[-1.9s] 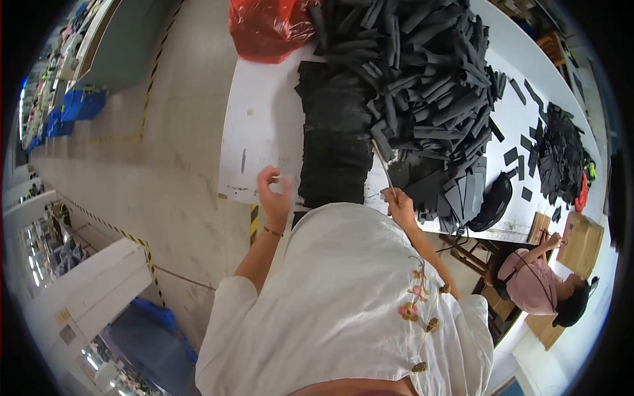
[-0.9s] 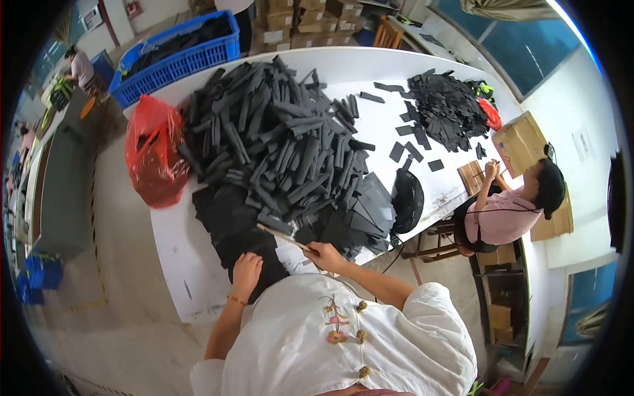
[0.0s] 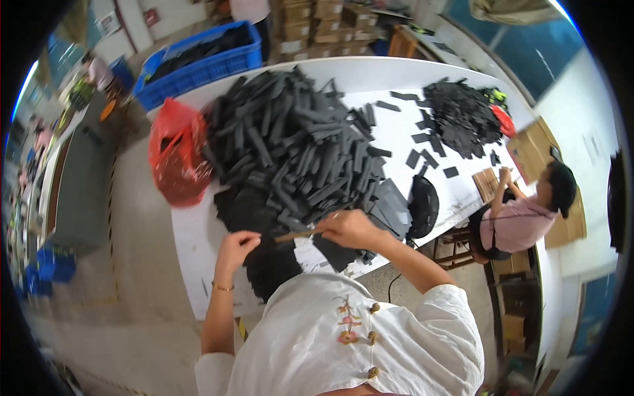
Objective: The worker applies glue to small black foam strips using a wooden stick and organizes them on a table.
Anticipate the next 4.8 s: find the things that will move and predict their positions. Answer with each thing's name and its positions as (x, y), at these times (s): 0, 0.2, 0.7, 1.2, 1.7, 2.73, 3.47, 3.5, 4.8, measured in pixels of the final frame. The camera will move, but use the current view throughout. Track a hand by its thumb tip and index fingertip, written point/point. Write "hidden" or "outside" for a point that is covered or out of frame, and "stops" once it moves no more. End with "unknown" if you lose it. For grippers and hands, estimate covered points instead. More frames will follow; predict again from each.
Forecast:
wooden stick: (297, 235) (299, 238) (265, 214) (281, 247) (283, 203) (313, 134) (301, 155) (306, 153) (307, 218)
black fabric strip: (262, 241) (280, 237) (266, 221) (242, 224) (271, 219) (296, 189) (292, 192) (294, 193) hidden
left hand: (258, 240)/(257, 236) (281, 243)/(281, 238) (253, 213)/(261, 206) (230, 209)/(234, 212) (256, 205)/(262, 210) (294, 195)/(293, 191) (285, 194)/(293, 204) (293, 199)/(300, 210) (265, 215)/(264, 214)
right hand: (327, 233)/(322, 226) (310, 249)/(305, 243) (288, 235)/(292, 236) (308, 262)/(312, 263) (287, 234)/(289, 226) (299, 180)/(302, 181) (297, 195)/(299, 197) (301, 190)/(303, 193) (336, 220)/(335, 216)

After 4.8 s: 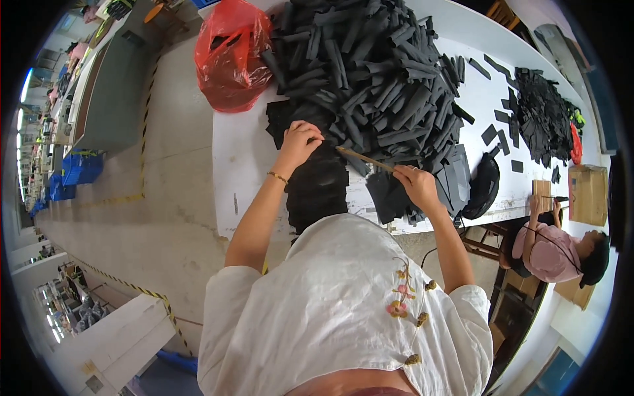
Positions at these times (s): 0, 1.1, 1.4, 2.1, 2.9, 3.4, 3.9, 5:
wooden stick: (368, 160) (322, 138) (336, 165) (337, 133) (479, 27) (386, 144) (370, 156) (372, 156)
black fabric strip: (319, 145) (324, 147) (315, 142) (344, 161) (429, 67) hidden hidden hidden
left hand: (320, 143)/(319, 142) (311, 130)/(322, 132) (307, 117)/(310, 124) (329, 132)/(334, 131) (320, 163)/(327, 173) (330, 147)/(329, 142) (317, 144)/(317, 138) (322, 137)/(321, 134)
right hand: (398, 174)/(398, 169) (341, 170)/(345, 166) (353, 193)/(354, 193) (352, 165)/(356, 164) (454, 45)/(455, 55) (407, 170)/(409, 169) stops

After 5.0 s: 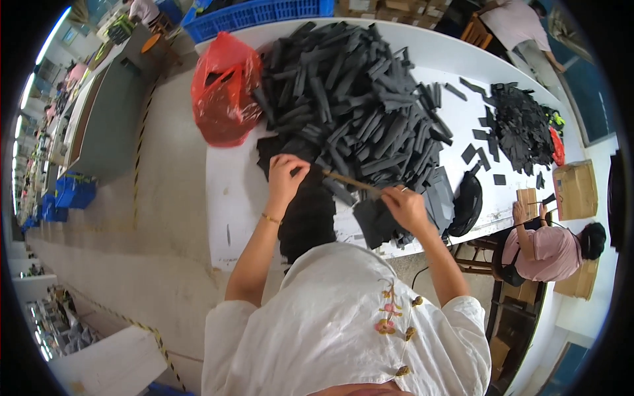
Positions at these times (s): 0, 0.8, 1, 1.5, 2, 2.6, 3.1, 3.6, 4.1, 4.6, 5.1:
wooden stick: (354, 183) (305, 177) (326, 205) (327, 210) (341, 240) (379, 156) (334, 161) (347, 152) (387, 125) (383, 129) (370, 155)
black fabric strip: (310, 170) (306, 177) (298, 176) (301, 184) (267, 148) (330, 189) (316, 202) (343, 188) (323, 210) (347, 189) hidden
left hand: (307, 169)/(306, 166) (301, 163)/(305, 162) (295, 157)/(299, 156) (297, 161)/(308, 163) (261, 153)/(272, 149) (317, 175)/(322, 177) (307, 191)/(309, 189) (339, 191)/(339, 185) (326, 194)/(326, 191) (348, 210)/(348, 219) (304, 173)/(302, 172)
right hand: (386, 197)/(386, 192) (331, 201)/(335, 201) (351, 232)/(352, 232) (349, 233)/(351, 231) (369, 253)/(375, 252) (379, 185)/(384, 186) (343, 190)/(349, 184) (352, 189)/(355, 185) (367, 167)/(369, 161) (361, 162)/(363, 167) (394, 184)/(393, 178)

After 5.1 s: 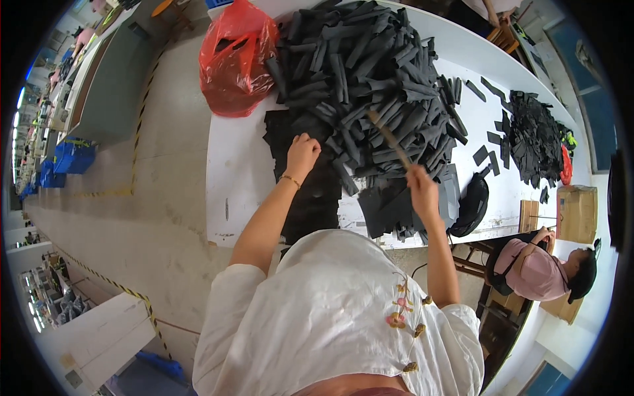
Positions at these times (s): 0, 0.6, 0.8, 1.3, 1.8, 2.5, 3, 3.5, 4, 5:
wooden stick: (390, 142) (354, 172) (338, 176) (330, 151) (346, 169) (358, 180) (340, 148) (338, 192) (354, 131) (459, 101)
black fabric strip: (309, 147) (330, 162) (311, 157) (334, 160) (287, 124) (308, 134) (340, 152) (298, 145) (322, 156) (437, 102)
left hand: (318, 149)/(316, 148) (339, 170)/(338, 167) (314, 152)/(299, 134) (329, 140)/(333, 145) (288, 110)/(296, 108) (291, 114)/(298, 112) (350, 150)/(354, 150) (297, 123)/(301, 131) (308, 129)/(314, 132) (326, 162)/(324, 158)
right hand: (411, 175)/(411, 169) (364, 186)/(360, 178) (348, 193)/(344, 182) (348, 185)/(352, 180) (370, 204)/(373, 199) (381, 213)/(380, 206) (358, 184)/(360, 184) (362, 223)/(362, 224) (349, 172)/(350, 172) (461, 123)/(465, 116)

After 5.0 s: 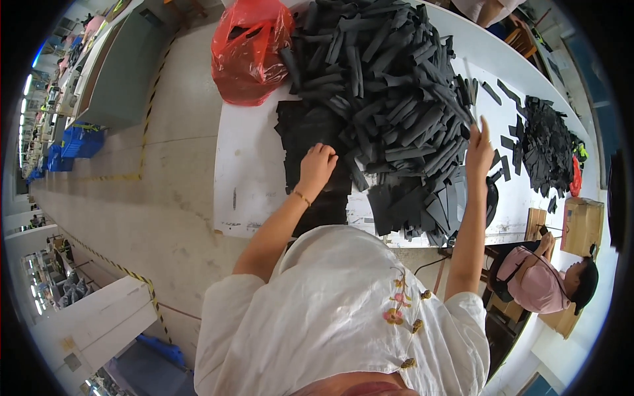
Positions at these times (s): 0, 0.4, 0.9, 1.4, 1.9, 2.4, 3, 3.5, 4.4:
wooden stick: (474, 104) (382, 160) (370, 164) (370, 168) (326, 165) (358, 210) (399, 109) (399, 128) (372, 168)
black fabric strip: hidden (323, 148) (329, 155) (342, 159) (328, 168) (298, 141) (375, 168) hidden hidden
left hand: (335, 157)/(333, 153) (326, 147)/(326, 145) (326, 155)/(328, 152) (332, 160)/(333, 158) (322, 154)/(332, 148) (289, 128)/(301, 133) (369, 180)/(368, 190) (333, 153)/(334, 149) (326, 154)/(326, 149)
right hand: (474, 127)/(479, 120) (414, 179)/(414, 173) (404, 177)/(403, 168) (404, 179)/(402, 172) (350, 190)/(350, 181) (385, 233)/(388, 233) (388, 147)/(390, 154) (428, 159)/(431, 153) (407, 184)/(406, 178)

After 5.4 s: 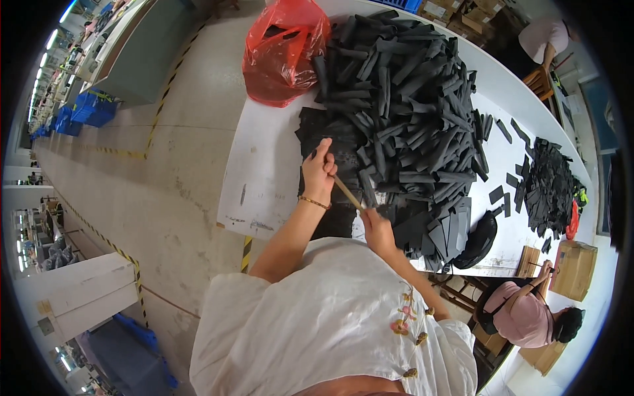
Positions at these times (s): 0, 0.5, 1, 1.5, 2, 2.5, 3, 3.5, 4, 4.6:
wooden stick: (343, 187) (367, 220) (358, 156) (523, 135) (395, 183) (378, 185) (347, 164) (379, 223) (382, 152) (485, 133)
black fabric strip: (321, 160) (309, 130) (365, 186) (465, 147) hidden hidden hidden hidden hidden hidden
black fabric strip: hidden hidden hidden hidden (339, 163) (360, 177) (352, 175) (307, 123) (379, 196) (448, 153)
left hand: (330, 144)/(331, 151) (297, 123)/(309, 126) (367, 169)/(370, 165) (370, 202)/(366, 208) (341, 168)/(338, 164) (357, 178)/(356, 175) (355, 164)/(360, 168) (304, 119)/(303, 130) (380, 192)/(377, 203) (353, 203)/(351, 198)
right hand: (363, 215)/(365, 213) (388, 249)/(392, 245) (370, 186)/(371, 185) (496, 151)/(488, 152) (421, 201)/(424, 195) (393, 193)/(394, 183) (364, 191)/(366, 183) (386, 247)/(392, 240) (389, 181)/(391, 184) (481, 151)/(484, 149)

